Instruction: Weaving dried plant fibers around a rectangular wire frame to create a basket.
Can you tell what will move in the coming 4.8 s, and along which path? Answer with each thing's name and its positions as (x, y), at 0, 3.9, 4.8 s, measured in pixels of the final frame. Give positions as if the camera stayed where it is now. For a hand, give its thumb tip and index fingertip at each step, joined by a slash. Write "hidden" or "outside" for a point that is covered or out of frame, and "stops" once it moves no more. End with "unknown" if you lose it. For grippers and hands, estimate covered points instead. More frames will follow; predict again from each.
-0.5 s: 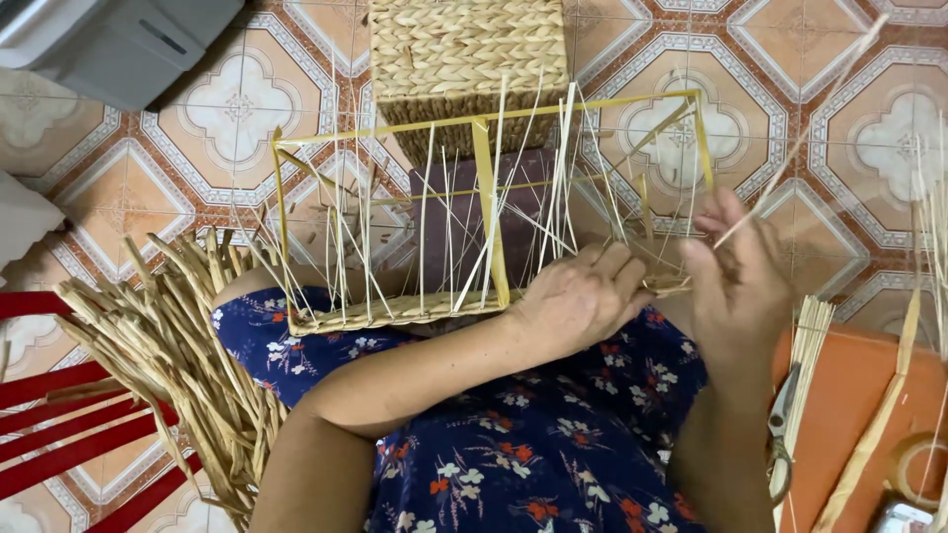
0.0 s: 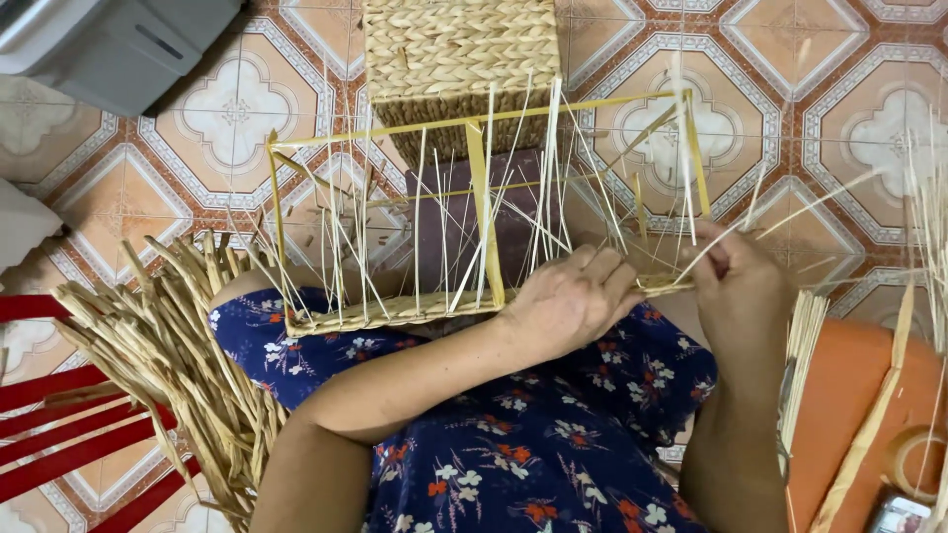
partly woven yellow wire basket frame: (486, 215) (198, 212) (486, 140)
small purple stool: (474, 222) (504, 248) (488, 224)
left hand: (635, 299)/(616, 276) outside (280, 193)/(263, 173)
right hand: (694, 252)/(703, 225) (495, 320)/(489, 310) (635, 229)/(675, 181)

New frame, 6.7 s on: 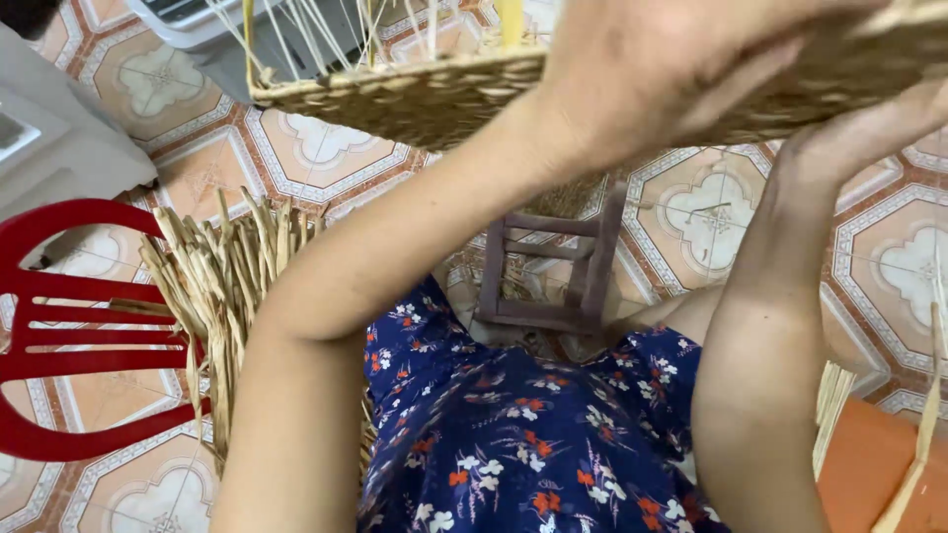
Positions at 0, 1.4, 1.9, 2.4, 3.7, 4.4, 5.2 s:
partly woven yellow wire basket frame: (592, 67) (551, 207) (563, 208) (577, 222) (612, 199) (547, 242) (553, 226)
right hand: (927, 66)/(917, 31) (803, 281)/(794, 282) (750, 343)/(741, 329) outside/(942, 427) (747, 290)/(743, 256) (771, 394)/(776, 355) (450, 325)/(462, 297)

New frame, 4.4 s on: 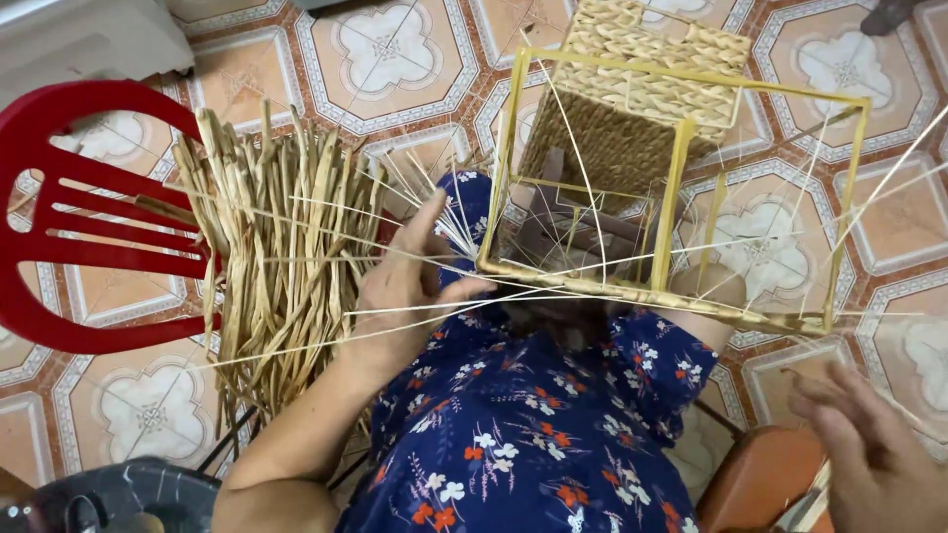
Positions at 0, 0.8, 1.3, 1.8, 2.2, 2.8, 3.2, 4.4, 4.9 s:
partly woven yellow wire basket frame: (659, 207) (666, 192) (681, 191) (667, 194) (656, 199) (634, 201) (639, 189) (656, 203) (649, 187)
left hand: (491, 288)/(455, 207) (542, 218)/(547, 195) (583, 287)/(570, 219) (679, 201)/(676, 217) (675, 151)/(669, 161) (544, 213)/(559, 172) (595, 167)/(588, 136) (697, 316)/(717, 294) unknown
right hand: (829, 411)/(838, 375) (538, 273)/(557, 247) (599, 187)/(588, 192) (757, 135)/(757, 105) (681, 272)/(730, 205) (716, 232)/(711, 226) (730, 184)/(734, 169) (831, 377)/(823, 365) (758, 326)/(726, 314)

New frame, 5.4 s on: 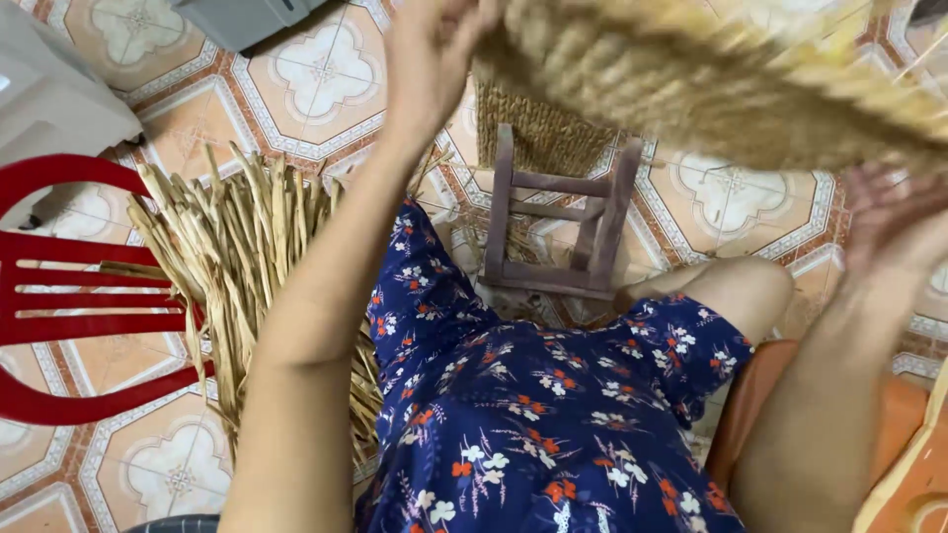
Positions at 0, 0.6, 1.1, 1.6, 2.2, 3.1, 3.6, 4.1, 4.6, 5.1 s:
partly woven yellow wire basket frame: (711, 74) (643, 174) (606, 183) (603, 187) (594, 167) (586, 179) (598, 176) stops
left hand: (475, 42)/(466, 23) (432, 223)/(435, 209) (437, 239)/(432, 225) (428, 252)/(403, 230) (503, 249)/(516, 215) (526, 241)/(533, 237) (532, 266)/(531, 234) (538, 267)/(544, 245) (546, 271)/(555, 246) (539, 253)/(532, 239)
right hand: outside/(929, 167) (814, 309)/(785, 261) (778, 282)/(735, 259) (771, 296)/(764, 284) (512, 248)/(530, 177) (480, 252)/(462, 222) (555, 240)/(528, 210) (574, 261)/(550, 226) (551, 250)/(546, 230) (565, 256)/(560, 245)

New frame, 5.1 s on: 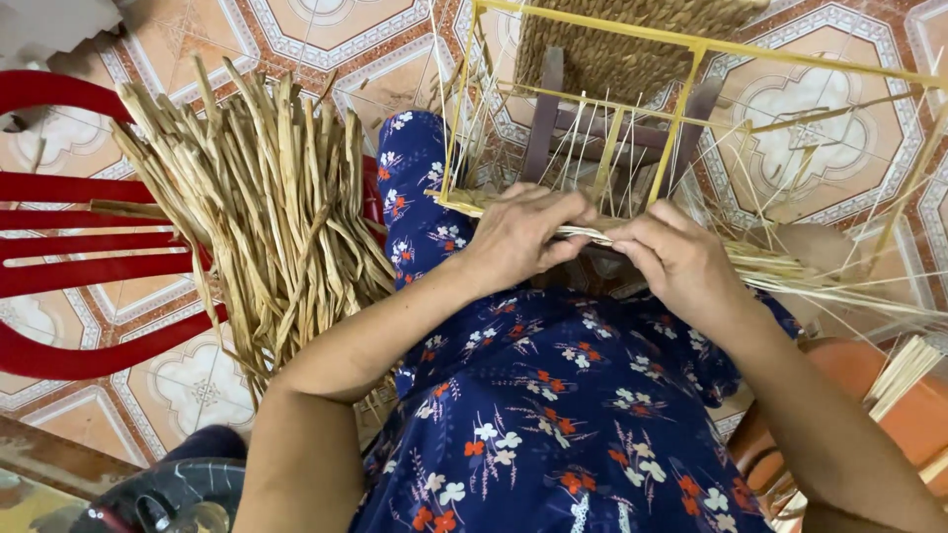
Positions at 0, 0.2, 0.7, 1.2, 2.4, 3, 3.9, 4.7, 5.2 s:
left hand: (585, 240)/(578, 224) (588, 242)/(574, 231) (587, 243)/(586, 224) (589, 238)/(588, 219) (569, 232)/(553, 217) (564, 217)/(573, 200) (581, 223)/(595, 186) (615, 188)/(595, 191) (608, 115)/(607, 131)
right hand: (617, 249)/(612, 235) (618, 247)/(619, 233) (614, 253)/(622, 250) (634, 260)/(661, 264) (623, 243)/(644, 254) (620, 241)/(639, 252) (618, 239)/(636, 249) (623, 251)/(637, 249) (613, 303)/(611, 277)

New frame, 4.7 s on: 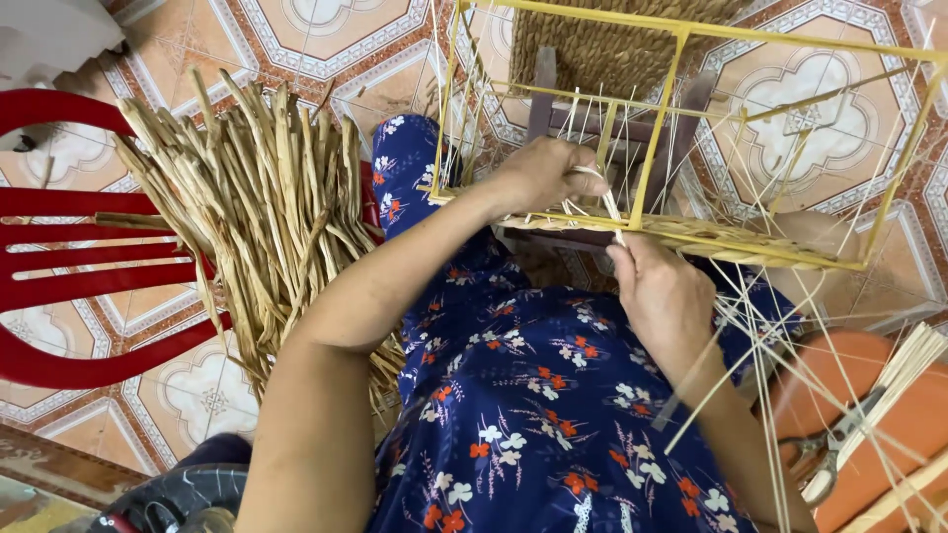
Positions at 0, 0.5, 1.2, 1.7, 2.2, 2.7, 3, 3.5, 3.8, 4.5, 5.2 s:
partly woven yellow wire basket frame: (659, 141) (656, 146) (653, 139) (650, 140) (644, 139) (641, 132) (636, 140) (636, 140) (642, 141) (627, 131) (617, 133)
left hand: (605, 184)/(586, 189) (593, 112)/(594, 128) (510, 246)/(495, 166) (509, 208)/(493, 168) (463, 162)/(482, 155) (399, 170)/(394, 171) (542, 307)/(548, 287) (599, 180)/(612, 138) (672, 297)/(693, 200) (754, 278)/(783, 214) (753, 285)/(756, 271)
right hand: (614, 247)/(627, 245) (604, 299)/(601, 273) (534, 238)/(567, 162) (521, 226)/(573, 136) (577, 169)/(566, 149) (633, 292)/(648, 226) (786, 455)/(788, 384) (739, 327)/(821, 282) (711, 269)/(757, 201) (848, 170)/(844, 167) (775, 263)/(794, 221)

